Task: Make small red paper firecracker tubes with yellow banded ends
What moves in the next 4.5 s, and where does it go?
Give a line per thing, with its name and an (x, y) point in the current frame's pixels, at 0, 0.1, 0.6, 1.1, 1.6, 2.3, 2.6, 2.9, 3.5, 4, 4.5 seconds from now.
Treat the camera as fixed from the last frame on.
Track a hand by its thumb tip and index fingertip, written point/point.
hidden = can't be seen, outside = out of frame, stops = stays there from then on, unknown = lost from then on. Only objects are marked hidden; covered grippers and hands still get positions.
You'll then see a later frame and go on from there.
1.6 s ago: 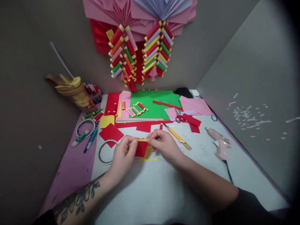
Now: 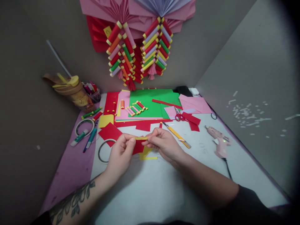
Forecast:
red paper rectangle: (138, 146) (138, 146) (138, 148) (140, 148) (140, 151) (139, 150) (138, 150) (138, 147) (135, 146) (132, 150) (134, 153)
yellow paper strip: (141, 138) (141, 138) (141, 139) (141, 140) (141, 143) (141, 141) (142, 140) (141, 138) (132, 135) (128, 136) (128, 141)
red-handled scissors: (179, 116) (179, 116) (179, 116) (179, 116) (179, 116) (179, 116) (179, 116) (177, 114) (179, 113) (144, 156) (142, 153)
left hand: (135, 139)/(136, 140) (134, 139)/(136, 141) (135, 138)/(135, 141) (137, 139)/(137, 143) (138, 142)/(140, 145) (136, 138)/(136, 141) (138, 140)/(136, 144) (136, 137)/(136, 142) (134, 136)/(133, 135) (131, 137)/(129, 139) (133, 141)/(131, 142)
right hand: (146, 137)/(153, 139) (147, 137)/(153, 139) (146, 138)/(151, 139) (146, 137)/(151, 139) (144, 144)/(144, 145) (148, 142)/(148, 144) (145, 141)/(144, 140) (175, 113)/(176, 116) (181, 115)/(184, 117) (143, 169)/(147, 161) (139, 164)/(146, 159)

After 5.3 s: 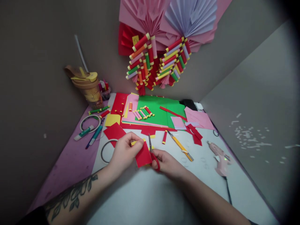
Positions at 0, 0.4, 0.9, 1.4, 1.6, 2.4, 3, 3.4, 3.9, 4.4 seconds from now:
red paper rectangle: (143, 155) (142, 145) (151, 144) (142, 137) (141, 135) (143, 136) (146, 142) (151, 159) stops
yellow paper strip: (136, 142) (134, 137) (143, 145) (142, 144) (141, 144) (143, 143) (146, 150) (150, 167) stops
yellow paper strip: (152, 165) (152, 165) (152, 165) (152, 165) (152, 165) (151, 166) (148, 165) (150, 184) stops
red-handled scissors: (153, 154) (177, 132) (185, 132) stops
thin white tape roll: (110, 151) (110, 151) (110, 151) (110, 151) (110, 151) (110, 151) (110, 151) (110, 151) (112, 151) (137, 149)
left hand: (143, 142)/(141, 144) (142, 135)/(137, 136) (148, 144)/(143, 144) (140, 139)/(135, 135) (138, 140)/(139, 138) (139, 142)/(139, 135) (142, 147)/(144, 142) (144, 165)/(150, 157) (106, 167)/(110, 164) (136, 164)/(133, 164)
right hand: (150, 163)/(152, 163) (176, 134)/(176, 136) (155, 142)/(153, 139) (152, 156)/(147, 148) (152, 156)/(149, 153) (155, 171)/(154, 166) (161, 174)/(151, 172) (157, 196)/(146, 188) (152, 187)/(146, 166) (155, 167)/(151, 150)

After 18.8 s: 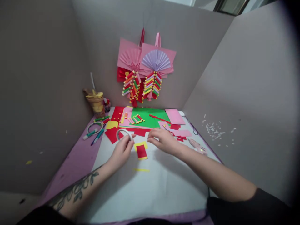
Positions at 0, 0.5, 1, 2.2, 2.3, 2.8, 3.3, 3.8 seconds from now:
thin white tape roll: (125, 136) (142, 150) (131, 161) (111, 156) stops
short white tape piece: hidden hidden hidden (145, 159) (146, 159) (155, 174) (153, 159) (150, 146)
left hand: (133, 141)/(135, 138) (143, 165)/(148, 159) (132, 176)/(137, 170) (139, 163)/(138, 154) (137, 163)/(138, 158) (136, 173)/(135, 175) (142, 154)/(136, 154) (140, 147)/(139, 146)
right hand: (150, 137)/(147, 138) (151, 156)/(147, 145) (148, 164)/(147, 166) (152, 157)/(154, 157) (154, 158)/(156, 158) (160, 168)/(164, 167) (143, 153)/(147, 138) (151, 147)/(156, 145)

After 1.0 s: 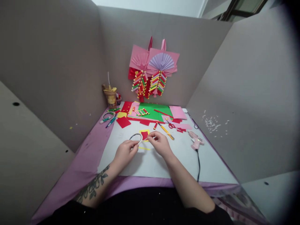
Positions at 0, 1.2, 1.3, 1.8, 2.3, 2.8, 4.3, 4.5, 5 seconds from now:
thin white tape roll: (136, 139) (121, 136) stops
short white tape piece: hidden (147, 136) (148, 137) (155, 149) (153, 138) (152, 129) (148, 130) (153, 129) (156, 114)
left hand: (137, 146)/(140, 144) (142, 139)/(142, 134) (141, 140)/(141, 137) (140, 149)/(139, 151) (145, 137)/(140, 137) (144, 130)/(143, 130) (147, 131)/(148, 131) (146, 131)/(147, 131) (144, 130)/(145, 130)
right hand: (149, 138)/(148, 139) (152, 135)/(154, 136) (154, 136)/(155, 137) (159, 145)/(162, 145) (146, 136)/(150, 125) (153, 129)/(157, 128) (151, 130)/(155, 131) (154, 129)/(157, 129) (149, 133)/(154, 119)

